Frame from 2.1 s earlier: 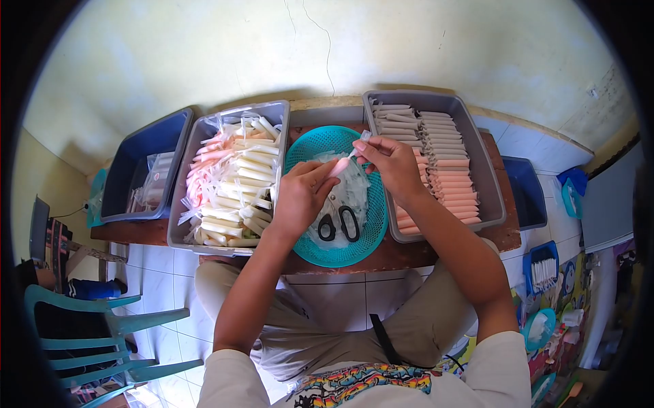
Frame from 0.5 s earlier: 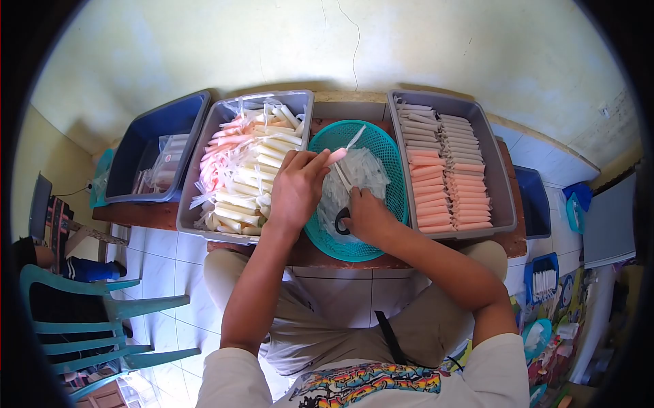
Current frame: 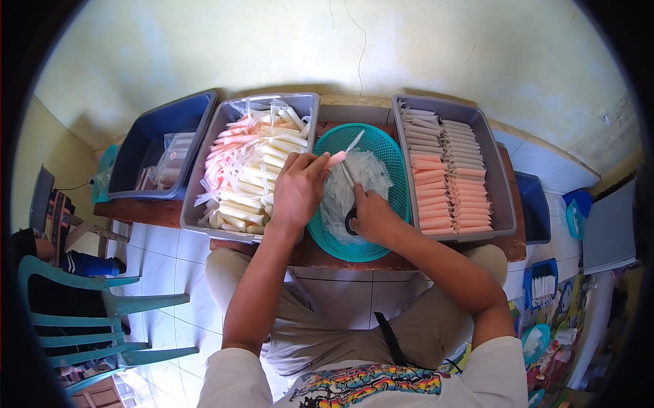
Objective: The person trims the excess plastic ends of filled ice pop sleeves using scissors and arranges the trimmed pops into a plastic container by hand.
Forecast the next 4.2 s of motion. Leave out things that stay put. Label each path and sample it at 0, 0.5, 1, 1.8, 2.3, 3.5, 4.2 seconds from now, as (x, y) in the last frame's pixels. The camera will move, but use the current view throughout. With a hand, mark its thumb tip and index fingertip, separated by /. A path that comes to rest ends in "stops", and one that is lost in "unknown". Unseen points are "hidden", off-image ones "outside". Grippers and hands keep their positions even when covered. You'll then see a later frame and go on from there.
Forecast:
black-handled scissors: (355, 196) (370, 201) (372, 191) (372, 194) (372, 199) (358, 198) (352, 203)
pink ice pop: (329, 162) (313, 154) (331, 161) (334, 168) stops
left hand: (323, 172)/(329, 154) (308, 163)/(313, 145) (324, 170)/(331, 154) (326, 172)/(336, 159) (324, 173)/(334, 161) (326, 172)/(330, 155) (328, 176)/(333, 159)
right hand: (353, 222)/(361, 184) (368, 241)/(366, 186) (366, 227)/(367, 171) (363, 226)/(369, 177) (362, 227)/(368, 184) (352, 218)/(360, 180) (347, 223)/(356, 184)

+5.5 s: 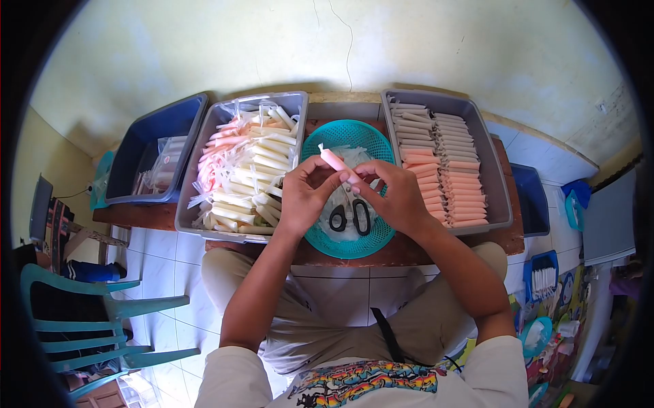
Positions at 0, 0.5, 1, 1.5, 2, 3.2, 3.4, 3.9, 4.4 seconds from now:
pink ice pop: (339, 166) (376, 181) (439, 166) (468, 162) (460, 166) (460, 169) (460, 170) (464, 165) hidden
left hand: (344, 175)/(341, 163) (361, 181)/(360, 167) (427, 166)/(424, 155) (457, 163)/(459, 154) (449, 173)/(452, 161) (445, 184)/(449, 168) (446, 183)/(449, 168) (446, 169)/(448, 160) (440, 169)/(445, 162)
right hand: (354, 185)/(356, 175) (395, 194)/(393, 181) (454, 179)/(454, 166) (482, 159)/(481, 156) (479, 165)/(474, 164) (478, 165)/(476, 168) (475, 168)/(474, 168) (471, 170)/(476, 157) (457, 174)/(461, 159)

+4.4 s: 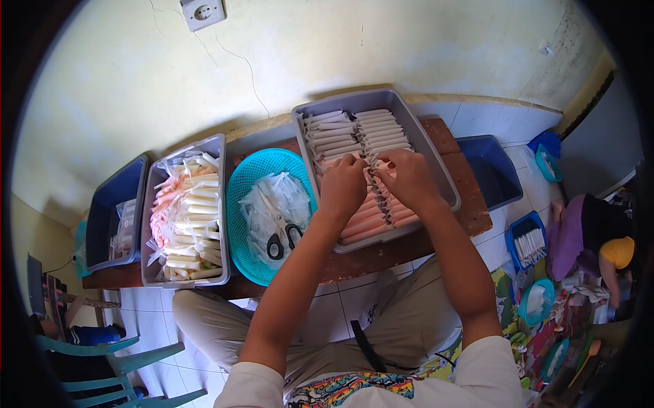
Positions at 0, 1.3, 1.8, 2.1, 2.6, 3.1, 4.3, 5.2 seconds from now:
pink ice pop: hidden hidden hidden (376, 180) (362, 166) (368, 169) (347, 170) (273, 201)
left hand: (362, 172)/(366, 164) (354, 203)/(353, 197) (360, 206)/(360, 195) (370, 188)/(365, 177) (369, 170)/(356, 156) (374, 173)/(366, 161) (352, 178)/(347, 157) (273, 211)/(275, 191)
right hand: (378, 173)/(380, 156) (378, 200)/(371, 193) (376, 203)/(372, 193) (385, 180)/(386, 176) (373, 182)/(374, 172) (373, 169)/(371, 154) (361, 148)/(363, 152) (301, 167)/(304, 168)

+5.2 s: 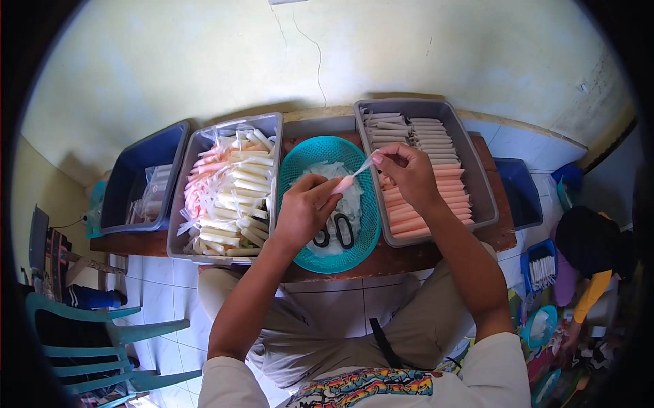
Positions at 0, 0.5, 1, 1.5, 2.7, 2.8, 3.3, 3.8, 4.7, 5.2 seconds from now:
black-handled scissors: (333, 221) (333, 221) (333, 221) (327, 214) (329, 215) (329, 212) (330, 209) (332, 208) (333, 211) (324, 203)
pink ice pop: (339, 187) (318, 186) (299, 181) (299, 183) (277, 175) (284, 176) (295, 184) stops
left hand: (338, 197)/(345, 177) (317, 195)/(321, 175) (301, 188)/(299, 169) (300, 189)/(298, 173) (278, 181)/(276, 163) (283, 183)/(282, 165) (292, 192)/(297, 175) (295, 192)/(301, 176) (296, 193)/(302, 178) (294, 190)/(297, 171)
right hand: (374, 158)/(373, 160) (358, 160)/(358, 159) (342, 199)/(343, 187) (324, 236)/(333, 209) (320, 251)/(323, 195) (320, 248)/(324, 192) (316, 241)/(325, 188) (319, 239)/(326, 189) (317, 237)/(332, 191) (313, 224)/(329, 181)

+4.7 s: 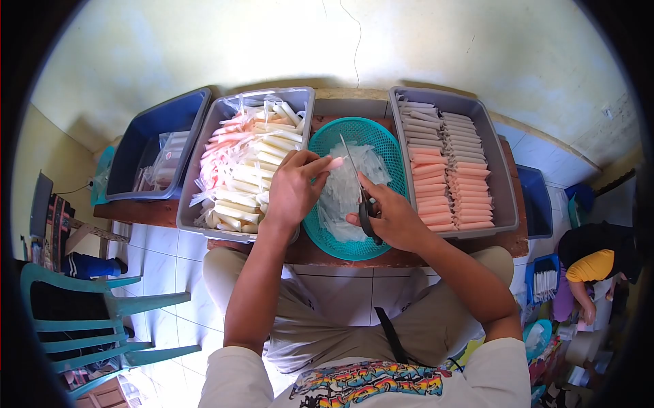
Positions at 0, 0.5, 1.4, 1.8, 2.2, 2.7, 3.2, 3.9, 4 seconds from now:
black-handled scissors: (363, 196) (352, 186) (349, 198) (355, 196) stops
pink ice pop: (329, 165) (329, 160) (331, 162) (370, 166) (441, 166) (473, 167) (469, 169) stops
left hand: (327, 172)/(336, 158) (325, 169)/(333, 149) (333, 170)/(335, 151) (370, 176)/(370, 158) (442, 173)/(440, 158) (466, 169)/(463, 160) (455, 173)/(459, 168) (454, 176)/(460, 171) (453, 178)/(460, 174)
right hand: (345, 221)/(363, 175) (340, 207)/(359, 164) (345, 212)/(352, 177) (383, 187)/(387, 172) (449, 178)/(452, 171) (486, 170)/(485, 167) (484, 173)/(479, 173) stops

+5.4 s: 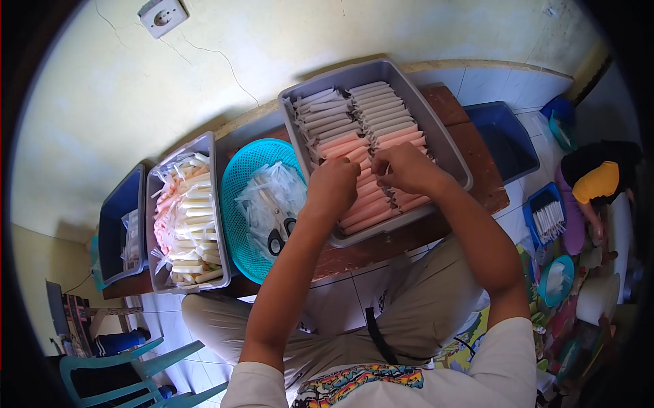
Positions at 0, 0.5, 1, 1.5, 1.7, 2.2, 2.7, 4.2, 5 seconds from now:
pink ice pop: hidden hidden hidden (377, 174) (378, 169) (359, 156) (322, 164) (238, 213) (236, 209)
left hand: (347, 180)/(353, 177) (344, 194)/(341, 196) (351, 195)/(347, 192) (366, 187)/(360, 178) (363, 187)/(361, 174) (350, 159)/(343, 145) (317, 166)/(309, 150) (240, 224)/(233, 205) (235, 221)/(229, 205)
right hand: (381, 180)/(378, 170) (382, 195)/(376, 185) (382, 189)/(378, 181) (394, 167)/(388, 159) (396, 163)/(392, 154) (382, 160)/(381, 147) (342, 182)/(341, 170) (242, 190)/(246, 188) (248, 175)/(252, 176)

